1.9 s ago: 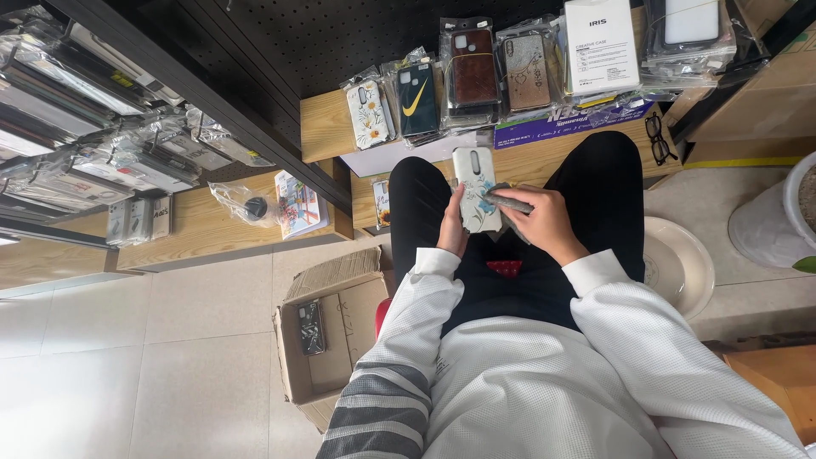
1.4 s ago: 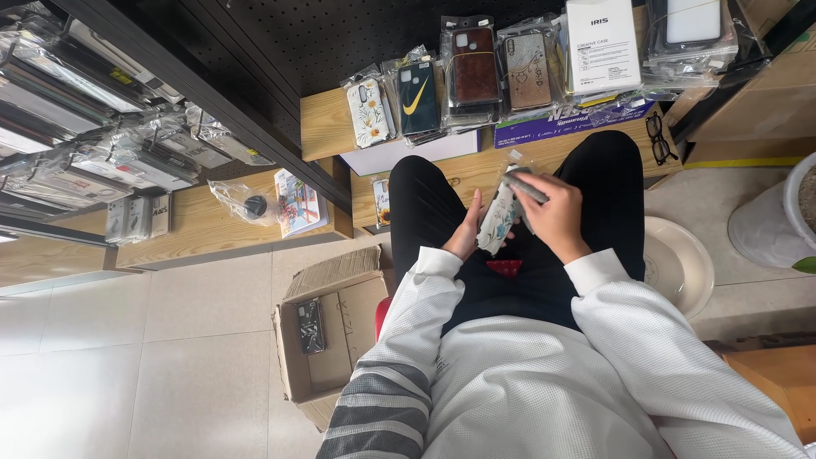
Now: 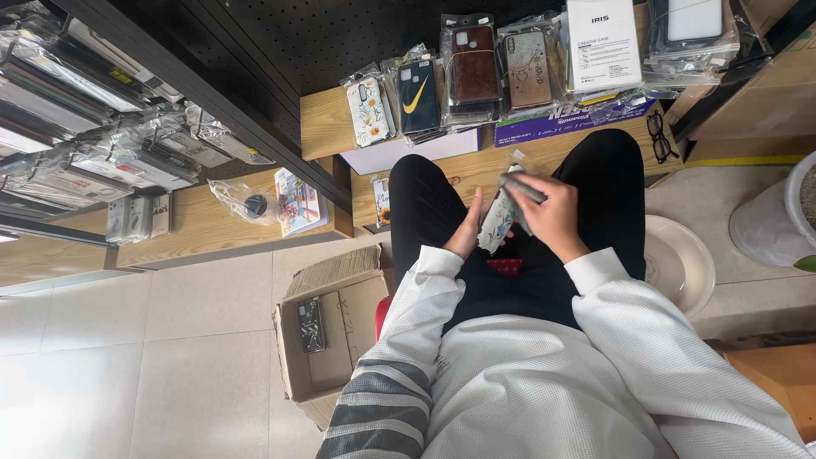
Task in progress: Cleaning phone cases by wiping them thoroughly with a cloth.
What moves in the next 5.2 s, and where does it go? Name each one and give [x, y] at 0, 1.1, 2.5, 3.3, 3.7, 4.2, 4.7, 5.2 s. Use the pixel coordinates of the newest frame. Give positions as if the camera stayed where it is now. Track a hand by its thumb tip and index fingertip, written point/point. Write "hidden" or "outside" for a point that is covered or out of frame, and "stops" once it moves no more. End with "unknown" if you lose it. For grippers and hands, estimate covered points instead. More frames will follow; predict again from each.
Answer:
white blue-flowered phone case in plastic sleeve: [500, 212] [500, 204] [511, 207] [505, 206] [480, 190] [476, 190] [494, 199] [481, 193]
gray cleaning cloth: [524, 191] [540, 181] [545, 178] [539, 182] [517, 197] [514, 199] [530, 186] [517, 197]
left hand: [481, 188]/[511, 199] [484, 196]/[488, 198] [512, 208]/[505, 225] [494, 203]/[498, 213] [466, 187]/[474, 186] [460, 188]/[466, 182] [486, 191]/[489, 190] [466, 187]/[476, 188]
right hand: [507, 187]/[506, 176] [522, 172]/[527, 164] [530, 170]/[533, 163] [520, 174]/[525, 165] [496, 194]/[497, 182] [497, 198]/[496, 187] [513, 182]/[514, 173] [499, 197]/[500, 184]

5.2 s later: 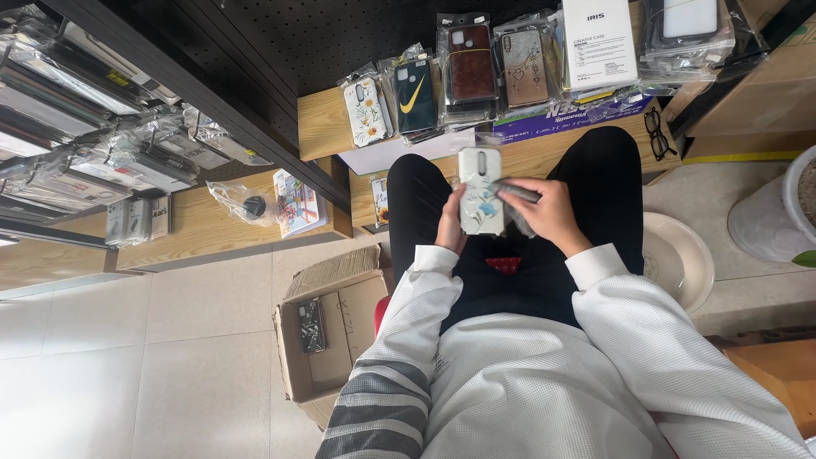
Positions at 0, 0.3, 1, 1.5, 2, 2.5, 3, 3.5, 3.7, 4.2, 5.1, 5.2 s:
white blue-flowered phone case in plastic sleeve: [481, 191] [482, 193] [501, 212] [498, 211] [495, 206] [506, 211] [504, 209] [502, 206] [505, 209] [491, 198] [461, 187] [457, 185]
gray cleaning cloth: [516, 195] [510, 204] [517, 195] [516, 196] [511, 201] [534, 182] [530, 186] [524, 192] [535, 181] [527, 185] [507, 207] [504, 208]
left hand: [465, 186]/[475, 186] [463, 171]/[471, 176] [504, 185]/[502, 189] [499, 179]/[508, 188] [481, 175]/[511, 189] [517, 199]/[522, 197] [513, 189]/[511, 198] [513, 206]/[511, 194] [517, 213]/[521, 202] [490, 194]/[486, 177] [449, 185]/[460, 182] [446, 183]/[457, 181]
right hand: [498, 195]/[499, 182] [492, 204]/[490, 191] [499, 195]/[499, 183] [498, 195]/[497, 183] [495, 200]/[493, 188] [514, 173]/[517, 164] [512, 181]/[513, 171] [509, 182]/[508, 174] [518, 171]/[520, 164] [509, 179]/[511, 172] [489, 209]/[487, 197] [488, 213]/[485, 200]

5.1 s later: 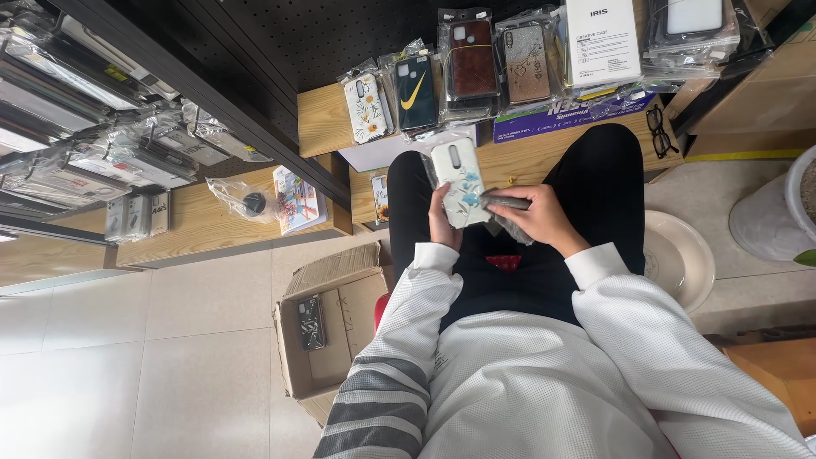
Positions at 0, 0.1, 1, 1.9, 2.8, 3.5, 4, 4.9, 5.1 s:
white blue-flowered phone case in plastic sleeve: [460, 184] [456, 182] [504, 207] [492, 196] [489, 195] [478, 187] [491, 195] [499, 206] [489, 193]
gray cleaning cloth: [506, 204] [504, 205] [535, 178] [505, 204] [502, 207] [517, 191] [529, 183] [531, 179] [512, 199]
left hand: [449, 181]/[459, 179] [445, 180]/[456, 178] [502, 205]/[511, 204] [474, 175]/[496, 185] [459, 175]/[493, 181] [456, 181]/[471, 181] [474, 182]/[505, 195] [496, 202]/[508, 203] [489, 187]/[491, 176]
right hand: [488, 205]/[487, 193] [487, 209]/[485, 196] [516, 169]/[518, 162] [488, 202]/[482, 191] [487, 207]/[481, 195] [499, 190]/[500, 179] [511, 180]/[512, 171] [510, 172]/[514, 163] [489, 197]/[490, 184]

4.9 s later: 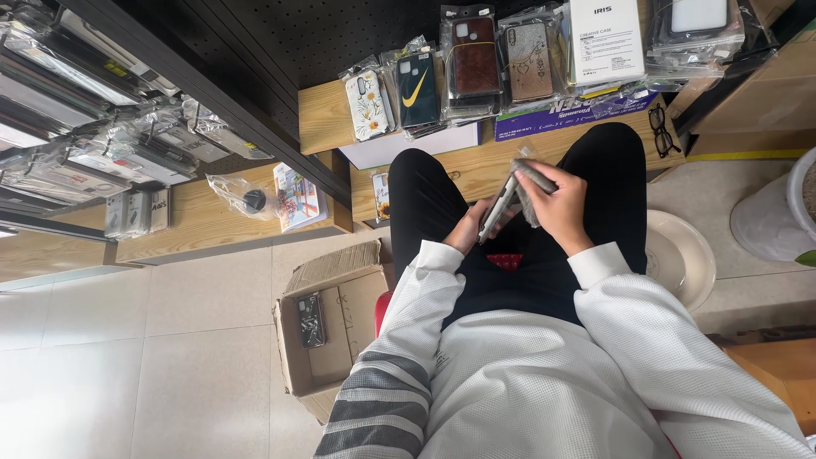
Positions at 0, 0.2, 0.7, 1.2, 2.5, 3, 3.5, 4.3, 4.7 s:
white blue-flowered phone case in plastic sleeve: [500, 204] [491, 192] [493, 181] [488, 175] [513, 201] [510, 194] [498, 183] [506, 201] [510, 203]
gray cleaning cloth: [533, 177] [514, 197] [536, 176] [515, 195] [545, 171] [548, 170] [532, 178] [536, 178] [542, 173]
left hand: [497, 200]/[510, 202] [490, 185]/[492, 174] [485, 184]/[488, 183] [480, 179]/[479, 171] [512, 209]/[513, 189] [502, 196]/[504, 181] [491, 185]/[487, 171] [479, 178]/[507, 182] [474, 178]/[510, 189]
right hand: [512, 170]/[516, 161] [490, 195]/[492, 182] [515, 168]/[519, 159] [505, 193]/[500, 183] [531, 163]/[532, 154] [538, 162]/[542, 155] [518, 175]/[518, 166] [517, 173]/[517, 164] [528, 164]/[529, 157]

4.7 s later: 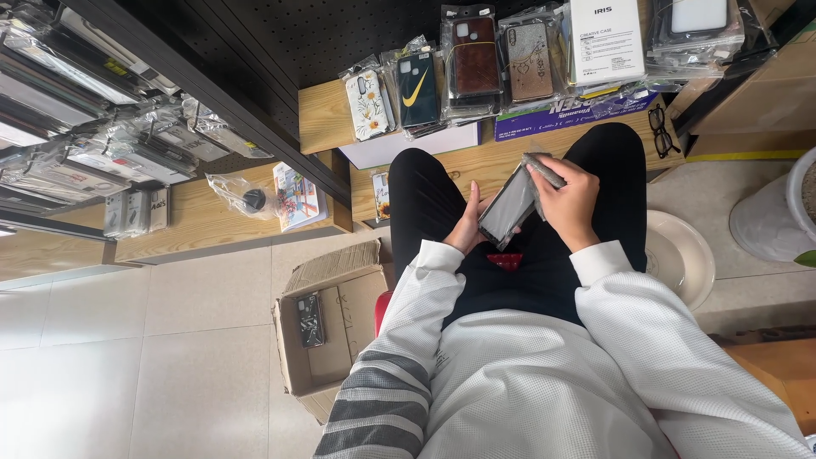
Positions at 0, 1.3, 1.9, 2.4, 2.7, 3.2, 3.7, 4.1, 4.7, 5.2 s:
white blue-flowered phone case in plastic sleeve: [510, 203] [502, 189] [482, 176] [496, 184] [492, 181] [514, 204] [499, 184] [490, 180] [506, 194] [495, 187]
gray cleaning cloth: [542, 172] [502, 206] [503, 208] [530, 181] [526, 183] [547, 171] [537, 177] [522, 187] [517, 190] [503, 209]
left hand: [475, 177]/[510, 188] [454, 174]/[490, 179] [463, 171]/[468, 176] [479, 177]/[480, 177] [474, 176]/[479, 179] [502, 195]/[504, 188] [479, 181]/[486, 176] [470, 179]/[479, 179] [477, 176]/[497, 183] [460, 175]/[486, 176]
right hand: [528, 163]/[529, 156] [492, 202]/[481, 190] [496, 207]/[489, 200] [524, 178]/[518, 167] [517, 179]/[513, 170] [532, 163]/[533, 154] [523, 171]/[522, 164] [512, 183]/[509, 174] [505, 184]/[502, 173] [491, 207]/[483, 197]

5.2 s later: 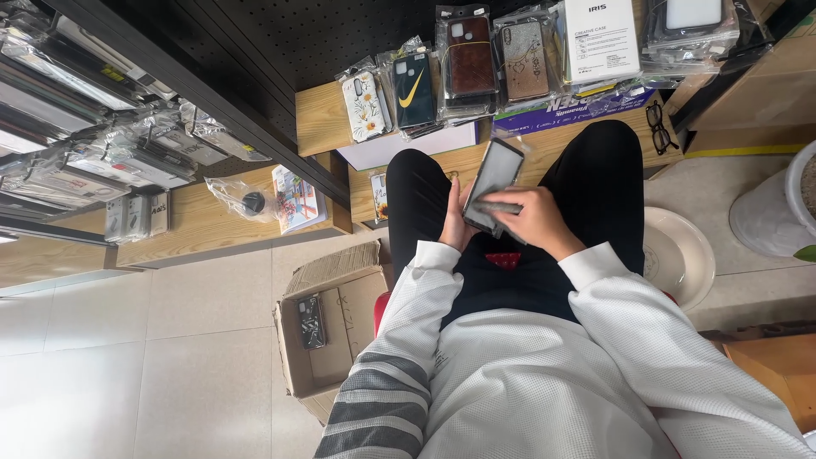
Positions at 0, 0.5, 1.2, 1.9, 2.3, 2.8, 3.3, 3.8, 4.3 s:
white blue-flowered phone case in plastic sleeve: [492, 186] [500, 189] [497, 186] [508, 200] [496, 187] [472, 182] [498, 191] [481, 179] [491, 184]
gray cleaning cloth: [500, 208] [528, 178] [532, 178] [541, 171] [513, 190] [525, 180] [527, 179] [513, 197] [525, 182]
left hand: [456, 174]/[483, 176] [467, 173]/[490, 176] [478, 173]/[492, 169] [495, 195]/[508, 187] [491, 184]/[493, 172] [490, 191]/[473, 175] [497, 194]/[484, 171] [479, 182]/[465, 162] [488, 185]/[471, 164]
right hand: [488, 206]/[480, 197] [516, 171]/[517, 163] [521, 175]/[519, 165] [526, 162]/[528, 153] [498, 185]/[493, 175] [509, 175]/[509, 166] [513, 173]/[515, 164] [497, 196]/[494, 184] [510, 178]/[510, 167]

